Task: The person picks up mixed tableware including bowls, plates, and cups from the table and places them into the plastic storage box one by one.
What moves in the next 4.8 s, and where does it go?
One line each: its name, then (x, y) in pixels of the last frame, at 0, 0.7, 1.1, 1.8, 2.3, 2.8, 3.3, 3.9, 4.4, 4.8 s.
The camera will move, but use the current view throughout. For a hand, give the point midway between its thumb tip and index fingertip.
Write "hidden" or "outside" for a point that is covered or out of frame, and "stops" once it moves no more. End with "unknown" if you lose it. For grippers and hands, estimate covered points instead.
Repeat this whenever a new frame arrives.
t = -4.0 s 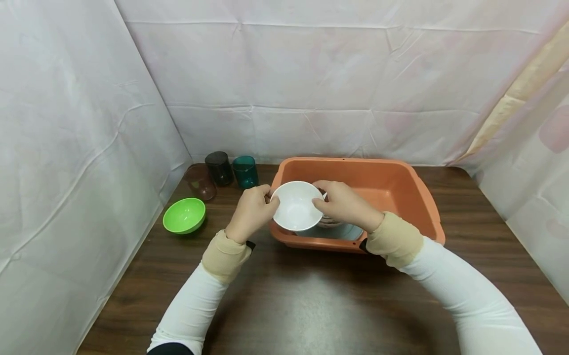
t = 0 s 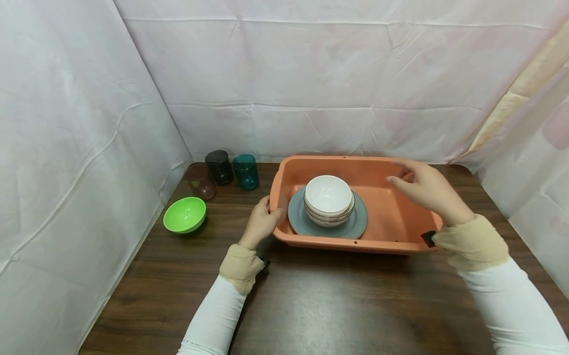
green bowl: (185, 215) (185, 215) (185, 215) (185, 215) (185, 215) (185, 215) (185, 215) (188, 216) (191, 207) (208, 196)
left hand: (275, 201) (275, 201) (275, 201) (268, 198) (211, 190) (163, 205) (169, 227) (167, 230) (172, 218) (185, 206)
right hand: (391, 169) (435, 201) (432, 203) stops

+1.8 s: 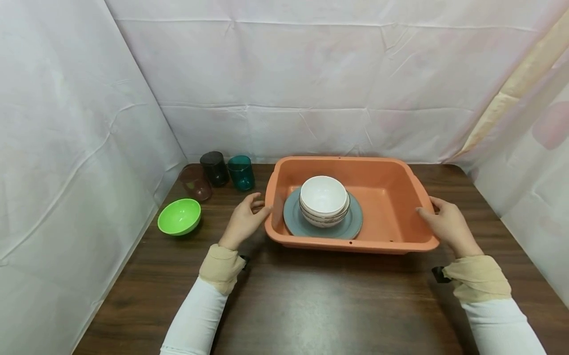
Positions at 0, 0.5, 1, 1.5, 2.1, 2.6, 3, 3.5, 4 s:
green bowl: (180, 217) (180, 217) (180, 217) (180, 217) (182, 218) (185, 209) (202, 197) (236, 191) (255, 192)
left hand: (263, 199) (206, 192) (158, 206) (163, 229) (162, 232) (166, 220) (180, 208) (216, 195) (234, 196)
right hand: (427, 202) (426, 202) (426, 202) (426, 202) (427, 202) (426, 203) (425, 203) (425, 202) (439, 187)

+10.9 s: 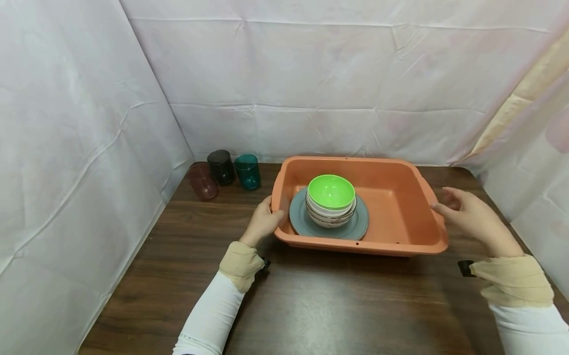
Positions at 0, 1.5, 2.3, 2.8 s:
left hand: (280, 203) (244, 186) (184, 163) (189, 169)

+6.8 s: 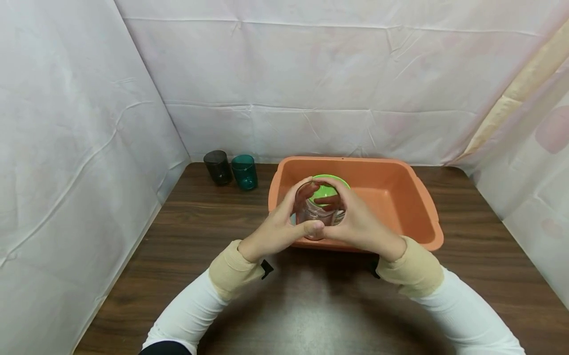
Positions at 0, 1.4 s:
translucent pink cup: (319, 208) (381, 167)
left hand: (320, 197) (276, 196)
right hand: (313, 205) (383, 159)

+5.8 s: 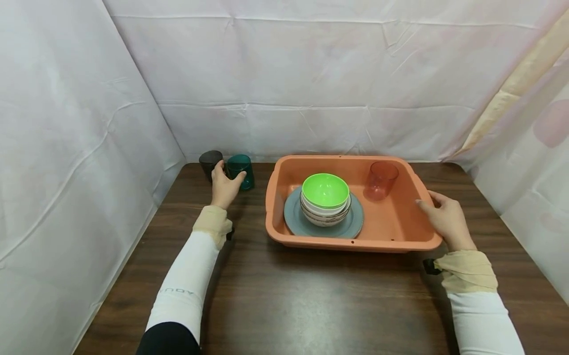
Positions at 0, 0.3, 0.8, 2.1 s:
left hand: (230, 164) (231, 165) (234, 166) (234, 151)

